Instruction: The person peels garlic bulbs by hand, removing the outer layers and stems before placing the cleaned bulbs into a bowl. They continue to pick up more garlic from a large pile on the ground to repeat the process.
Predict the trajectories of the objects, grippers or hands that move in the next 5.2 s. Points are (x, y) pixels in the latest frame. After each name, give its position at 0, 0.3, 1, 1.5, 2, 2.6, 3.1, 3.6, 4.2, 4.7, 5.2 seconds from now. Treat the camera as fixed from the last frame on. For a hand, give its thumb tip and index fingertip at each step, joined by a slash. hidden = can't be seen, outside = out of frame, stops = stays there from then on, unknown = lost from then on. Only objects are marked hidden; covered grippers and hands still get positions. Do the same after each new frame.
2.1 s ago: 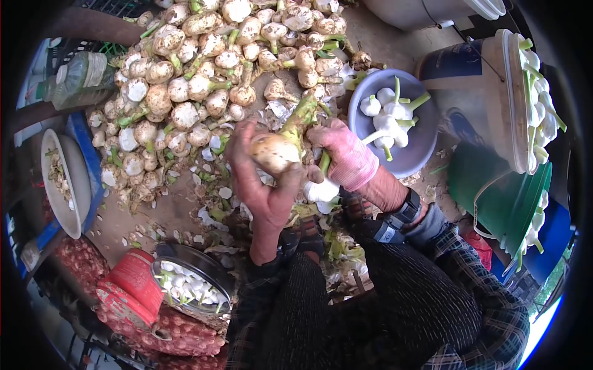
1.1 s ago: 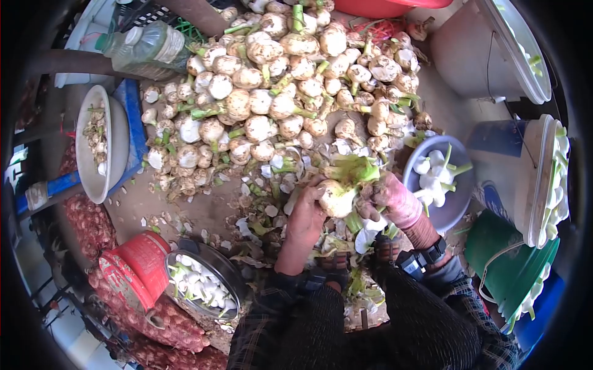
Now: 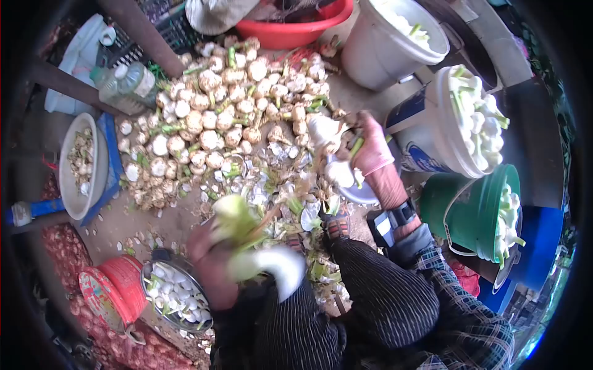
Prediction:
peeled white garlic bulb: (341, 173) (382, 206) (393, 322) outside outside (524, 278) hidden hidden hidden hidden hidden
large garlic bulb with thick stem: (324, 132) (347, 134) outside outside hidden (540, 254) hidden hidden hidden hidden hidden
small garlic bulb: hidden hidden hidden hidden hidden hidden hidden hidden hidden (142, 175) (236, 170)
left hand: (239, 228)/(239, 208) (279, 248)/(254, 207) (290, 362)/(258, 328) outside outside/(205, 353) unknown
right hand: (358, 114)/(346, 120) (419, 113)/(384, 120) unknown

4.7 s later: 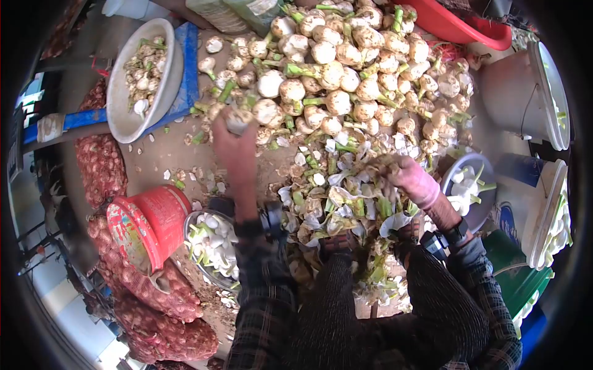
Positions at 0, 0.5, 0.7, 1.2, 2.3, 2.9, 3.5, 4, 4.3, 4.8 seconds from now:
small garlic bulb: (238, 119) (372, 162) (373, 162) (375, 166) (403, 166) (400, 161) (404, 166) (411, 167) (424, 169) hidden
left hand: (255, 123)/(233, 108) (374, 177)/(369, 146) (378, 177)/(369, 146) (383, 172)/(370, 146) (375, 188)/(376, 185) (402, 172)/(396, 153) (398, 174)/(401, 157) (404, 177)/(400, 182) (387, 176)/(380, 182) (297, 153)/(293, 132)
right hand: (387, 174)/(377, 170) (391, 146)/(385, 162) (390, 152)/(385, 164) (393, 170)/(392, 169) (422, 161)/(415, 165) (419, 172)/(415, 166) (419, 180)/(416, 171) (426, 181)/(423, 174) (442, 177)/(433, 171) (491, 208)/(483, 197)

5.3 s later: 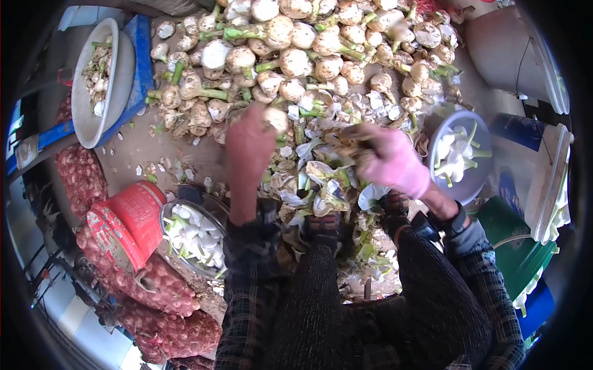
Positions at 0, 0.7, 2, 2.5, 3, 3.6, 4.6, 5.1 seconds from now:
garlic bulb with green stem: (273, 120) (348, 154) (329, 153) (343, 155) (364, 161) (383, 134) (410, 168) (413, 160)
garlic bulb with green stem: hidden (250, 139) (250, 139) (250, 139) (250, 139) (250, 139) (357, 151) (365, 138)
left hand: (271, 131)/(264, 113) (366, 172)/(350, 134) (316, 127)/(336, 134) (326, 135)/(332, 124) (340, 149)/(343, 137) (342, 136)/(331, 118) (361, 152)/(379, 128) (376, 149)/(372, 113)
right hand: (373, 152)/(350, 141) (365, 135)/(357, 144) (354, 153)/(350, 130) (377, 157)/(363, 146) (384, 147)/(381, 144) (416, 108)/(399, 115) (395, 167)/(387, 133) (403, 134)/(400, 133)

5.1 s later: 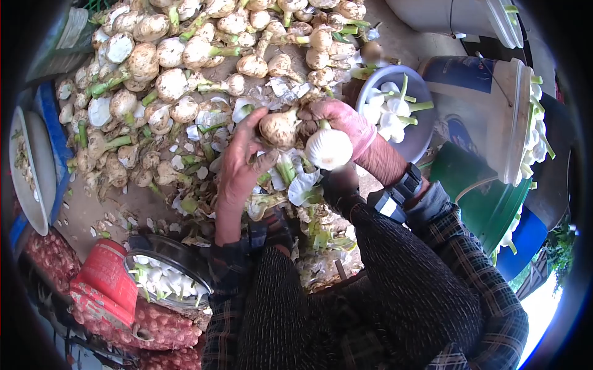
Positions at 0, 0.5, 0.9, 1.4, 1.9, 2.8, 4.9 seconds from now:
garlic bulb with green stem: (329, 148) (321, 176) (347, 153) (341, 189) (350, 171) (346, 180) (340, 162)
garlic bulb with green stem: (280, 129) (245, 153) (265, 155) (266, 155) (280, 136) (285, 141) hidden
left hand: (279, 152)/(267, 110) (251, 134)/(261, 122) (263, 145)/(285, 131) (295, 135)/(292, 124) (242, 157)/(229, 130) (309, 175)/(285, 133) (262, 146)/(262, 138)
right hand: (309, 122)/(306, 122) (301, 152)/(296, 135) (311, 113)/(305, 96) (318, 150)/(307, 140) (336, 146)/(333, 135) (321, 164)/(317, 139) (312, 131)/(305, 115)

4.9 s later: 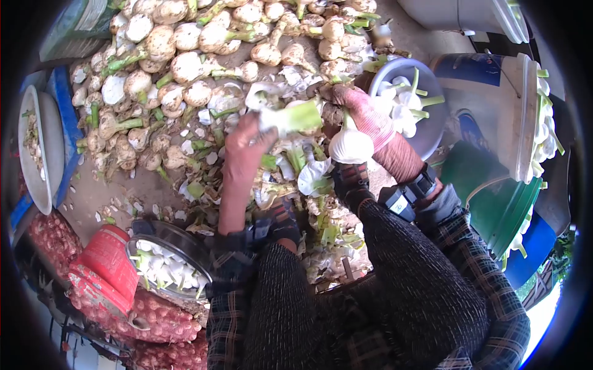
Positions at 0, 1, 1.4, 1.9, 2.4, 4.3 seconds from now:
garlic bulb with green stem: (351, 145) (458, 220) (527, 252) (431, 138) (425, 132) (425, 132)
left hand: (273, 128)/(274, 121) (313, 113)/(310, 101) (232, 169)/(220, 163) (256, 248)/(247, 240) (261, 146)/(236, 118) (322, 111)/(327, 43)
right hand: (323, 112)/(316, 96) (498, 181)/(481, 169) (552, 251)/(552, 242) (459, 129)/(459, 110) (308, 120)/(301, 95) (333, 82)/(320, 73)

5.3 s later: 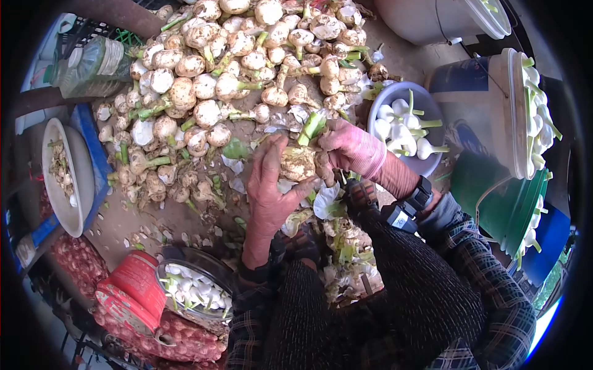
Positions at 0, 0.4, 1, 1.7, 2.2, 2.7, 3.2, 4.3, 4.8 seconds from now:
large garlic bulb with green stem: (297, 162) (284, 188) (297, 174) (289, 171) (321, 125) (333, 161) (343, 153) (329, 131) (330, 134)
small knife: (343, 174) (344, 179) (345, 187) (345, 168) (353, 171) (359, 177) (366, 172) (359, 168) (358, 166)
left hand: (312, 178)/(279, 139) (250, 170)/(290, 157) (274, 168)/(280, 139) (264, 167)/(279, 146) (303, 190)/(299, 183) (316, 163)/(320, 140) (317, 175)/(320, 169) (314, 148)/(311, 117) (320, 147)/(325, 127)
right hand: (319, 143)/(314, 152) (311, 167)/(301, 150) (318, 166)/(316, 168) (330, 154)/(308, 145) (346, 124)/(338, 120) (361, 159)/(347, 130) (367, 148)/(357, 135) (350, 139)/(346, 118) (351, 134)/(350, 113)

